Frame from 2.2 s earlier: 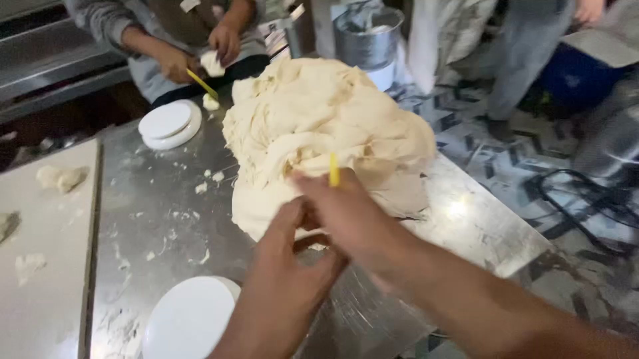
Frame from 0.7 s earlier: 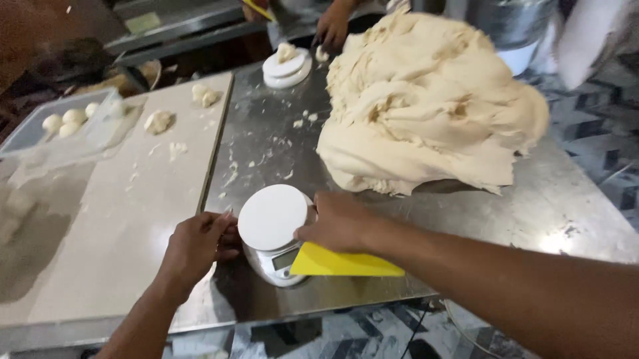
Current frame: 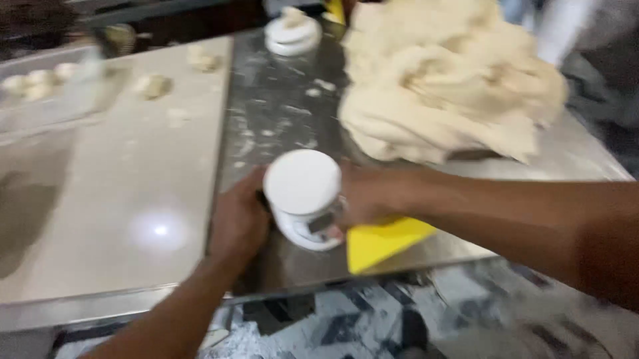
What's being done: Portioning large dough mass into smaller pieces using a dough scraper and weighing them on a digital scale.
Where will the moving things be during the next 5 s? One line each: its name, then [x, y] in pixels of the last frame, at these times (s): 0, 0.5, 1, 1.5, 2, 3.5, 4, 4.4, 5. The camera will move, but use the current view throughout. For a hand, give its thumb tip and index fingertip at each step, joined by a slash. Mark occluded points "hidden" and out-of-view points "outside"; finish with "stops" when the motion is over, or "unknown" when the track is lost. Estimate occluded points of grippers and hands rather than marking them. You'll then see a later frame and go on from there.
yellow dough scraper: [384, 242] [388, 247] [418, 198] [385, 212] [382, 207] [592, 137] [587, 137] [515, 70] [374, 119]
left hand: [257, 194]/[273, 169] [255, 199]/[273, 172] [254, 205]/[266, 172] [254, 206]/[268, 185] [253, 200]/[265, 182] [403, 104]/[363, 101] [405, 108]/[362, 106] [417, 118]/[371, 121] [407, 143]/[369, 149]
right hand: [339, 242]/[336, 191] [335, 246]/[338, 185] [370, 163]/[387, 167] [374, 171]/[391, 168] [370, 157]/[388, 168] [577, 79]/[568, 104] [566, 67]/[562, 95] [521, 32]/[490, 51] [382, 128]/[358, 97]

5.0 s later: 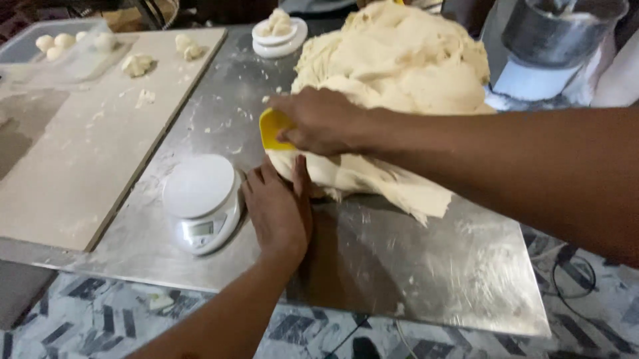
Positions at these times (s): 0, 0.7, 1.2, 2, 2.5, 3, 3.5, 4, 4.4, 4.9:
yellow dough scraper: [278, 130] [266, 147] [265, 152] [368, 122] [360, 106] [346, 137] [326, 148] [325, 163] [381, 147] [429, 141]
long strip of dough: hidden hidden hidden [352, 199] [369, 174] [367, 189] [348, 201] [366, 223] [386, 224] [366, 205]
left hand: [298, 161]/[269, 159] [287, 172]/[268, 180] [289, 183]/[271, 181] [347, 232]/[301, 192] [377, 200]/[328, 169] [372, 210]/[338, 175] [354, 209]/[328, 188] [369, 250]/[360, 203] [361, 199]/[303, 149] [445, 194]/[399, 165]
right hand: [278, 140]/[268, 103] [272, 158]/[259, 129] [267, 166]/[259, 131] [363, 96]/[369, 93] [361, 113]/[363, 88] [341, 143]/[344, 111] [323, 154]/[325, 128] [328, 191]/[320, 151] [390, 150]/[388, 146] [436, 153]/[437, 133]

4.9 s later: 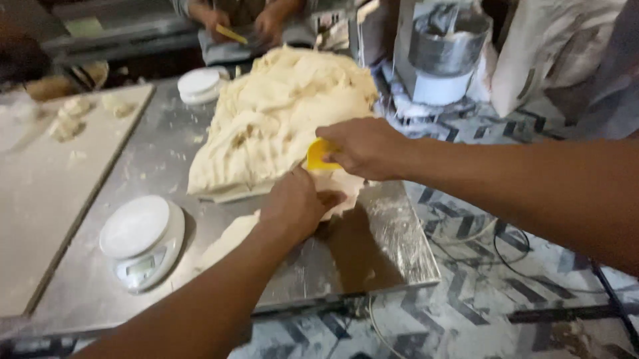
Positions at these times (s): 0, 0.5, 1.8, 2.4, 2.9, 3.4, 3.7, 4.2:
yellow dough scraper: [321, 155] [308, 166] [431, 192] [379, 306] [411, 246] [413, 207] [384, 212] [264, 221]
long strip of dough: [280, 217] [260, 237] [305, 252] [309, 245] [309, 222] [316, 205] [300, 209] [333, 203]
left hand: [342, 195]/[305, 178] [335, 210]/[311, 192] [326, 195]/[321, 208] [291, 268]/[238, 216] [295, 206]/[277, 200] [265, 226]/[242, 192] [259, 237]/[237, 195] [240, 237]/[239, 202]
right hand: [326, 163]/[327, 147] [312, 174]/[308, 154] [423, 175]/[434, 163] [341, 254]/[357, 237] [364, 212]/[360, 229] [375, 185]/[368, 203] [359, 177]/[375, 153] [251, 204]/[270, 193]

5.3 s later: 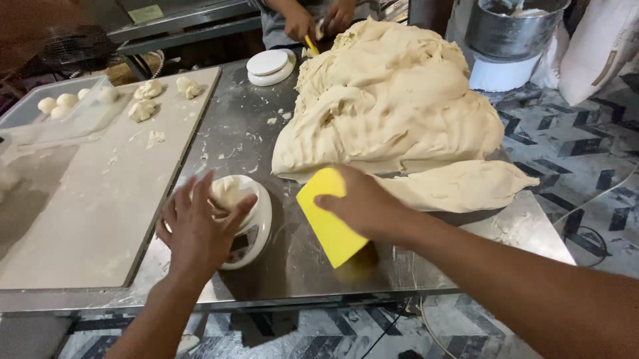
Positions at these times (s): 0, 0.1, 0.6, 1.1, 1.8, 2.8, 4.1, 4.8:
yellow dough scraper: [332, 216] [363, 206] [416, 181] [410, 182] [344, 216] [331, 216] [378, 189] [322, 210]
long strip of dough: [444, 188] [444, 188] [437, 185] [427, 187] [427, 189] [435, 188] stops
left hand: [251, 205]/[212, 183] [262, 203]/[192, 165] [377, 209]/[352, 174] [367, 207]/[336, 170] [316, 218]/[321, 193] [233, 186]/[222, 179] [314, 211]/[315, 196] [304, 235]/[299, 219]
right hand: [320, 202]/[328, 178] [350, 183]/[348, 180] [413, 162]/[407, 164] [405, 162]/[402, 164] [339, 195]/[357, 177] [319, 196]/[323, 187] [375, 166]/[378, 161] [317, 200]/[331, 183]

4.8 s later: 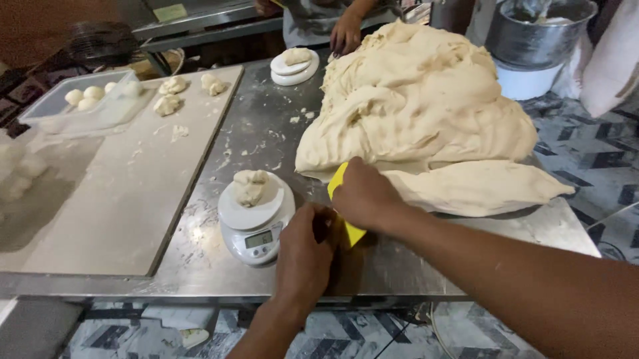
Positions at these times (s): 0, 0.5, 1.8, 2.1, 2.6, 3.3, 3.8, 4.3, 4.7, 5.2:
yellow dough scraper: [345, 203] [340, 203] [383, 195] [401, 189] [380, 192] [353, 195] [451, 180] [445, 176] [391, 206] [370, 246]
long strip of dough: [464, 189] [464, 189] [464, 189] [481, 179] [470, 187] [469, 181] [454, 190] [451, 187] [462, 185] [466, 186]
small dough piece: [250, 187] [246, 180] [136, 235] stops
left hand: [330, 227]/[325, 210] [256, 168]/[214, 180] [324, 173]/[324, 181] [374, 173]/[375, 167] [354, 218]/[342, 186] [276, 183]/[256, 176] [386, 175]/[376, 171] [365, 179]/[362, 177] [358, 201]/[355, 188] [328, 197]/[338, 196]
right hand: [341, 193]/[355, 177] [335, 187]/[352, 173] [375, 177]/[375, 175] [401, 169]/[412, 156] [351, 196]/[354, 170] [344, 183]/[363, 165] [447, 160]/[438, 160] [444, 157]/[434, 159] [389, 176]/[399, 167] [347, 200]/[361, 173]

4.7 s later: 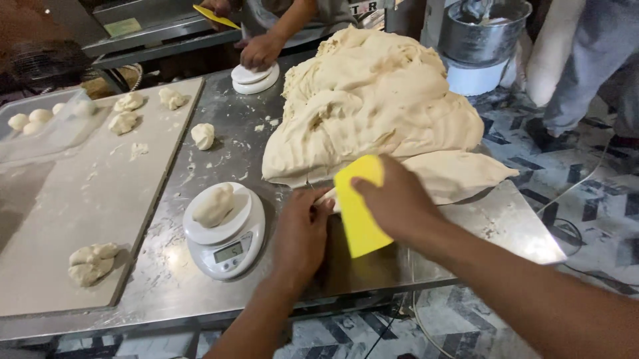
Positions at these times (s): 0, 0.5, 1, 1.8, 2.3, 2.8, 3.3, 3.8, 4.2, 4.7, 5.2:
yellow dough scraper: [362, 205] [346, 247] [325, 200] [422, 187] [407, 189] [347, 217] [333, 207] [325, 212] [402, 189] [425, 181] [416, 188]
long strip of dough: [429, 179] [432, 180] [438, 182] [443, 178] [426, 178] [424, 177] [437, 179] [437, 179] [437, 179] [437, 179] [425, 182]
left hand: [331, 204]/[327, 191] [300, 202]/[311, 200] [224, 206]/[211, 190] [382, 206]/[361, 170] [353, 208]/[344, 176] [322, 212]/[320, 197] [317, 222]/[317, 210] [203, 190]/[195, 185] [347, 204]/[321, 173] [374, 200]/[359, 178] [363, 220]/[341, 191]
right hand: [358, 176]/[368, 167] [320, 203]/[332, 175] [319, 184]/[337, 168] [415, 166]/[410, 167] [402, 167]/[401, 167] [340, 200]/[360, 184] [323, 202]/[336, 173] [318, 200]/[331, 177] [394, 171]/[387, 173] [422, 161]/[413, 163] [411, 168]/[414, 168]

